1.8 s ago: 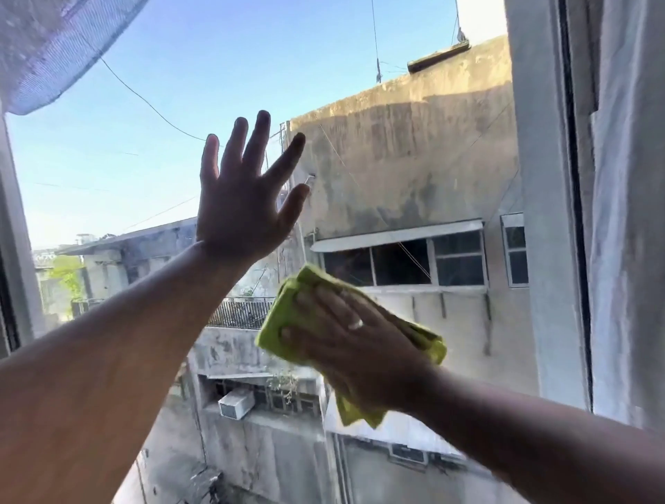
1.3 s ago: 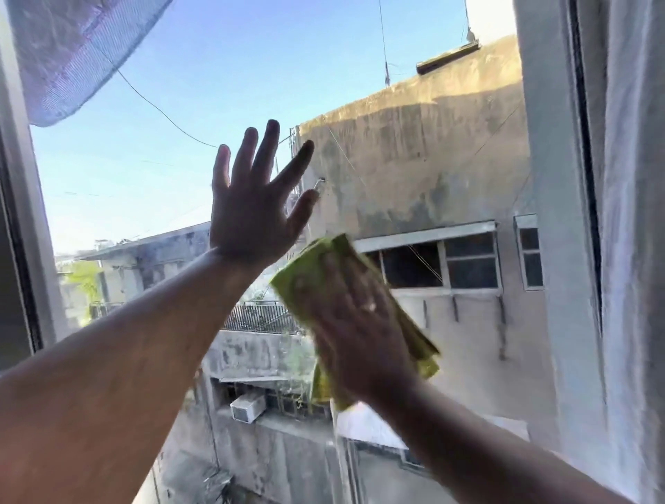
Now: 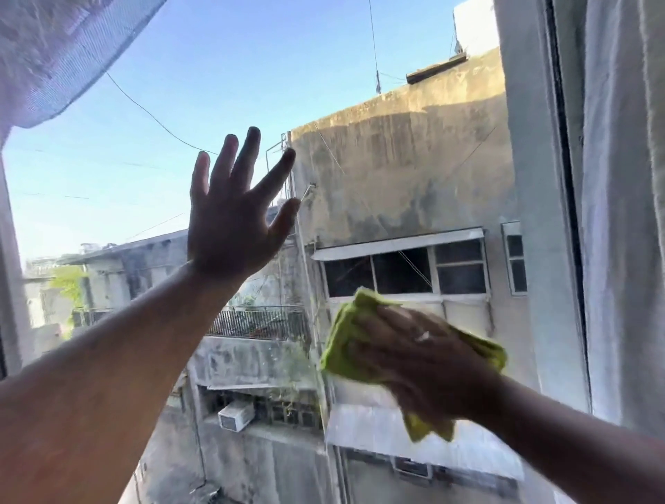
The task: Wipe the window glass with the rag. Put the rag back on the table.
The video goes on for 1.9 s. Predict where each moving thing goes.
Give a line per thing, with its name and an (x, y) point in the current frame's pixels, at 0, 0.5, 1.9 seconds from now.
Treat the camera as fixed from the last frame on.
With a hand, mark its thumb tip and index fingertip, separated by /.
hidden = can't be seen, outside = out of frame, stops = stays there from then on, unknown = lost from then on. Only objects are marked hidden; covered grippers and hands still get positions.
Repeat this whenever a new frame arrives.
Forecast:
folded green rag: (408, 356) (333, 351) (315, 407)
left hand: (293, 198)/(283, 153) (294, 193)/(285, 147) (283, 389)/(269, 386)
right hand: (390, 372)/(352, 337) (302, 366)/(281, 324) (336, 441)/(360, 368)

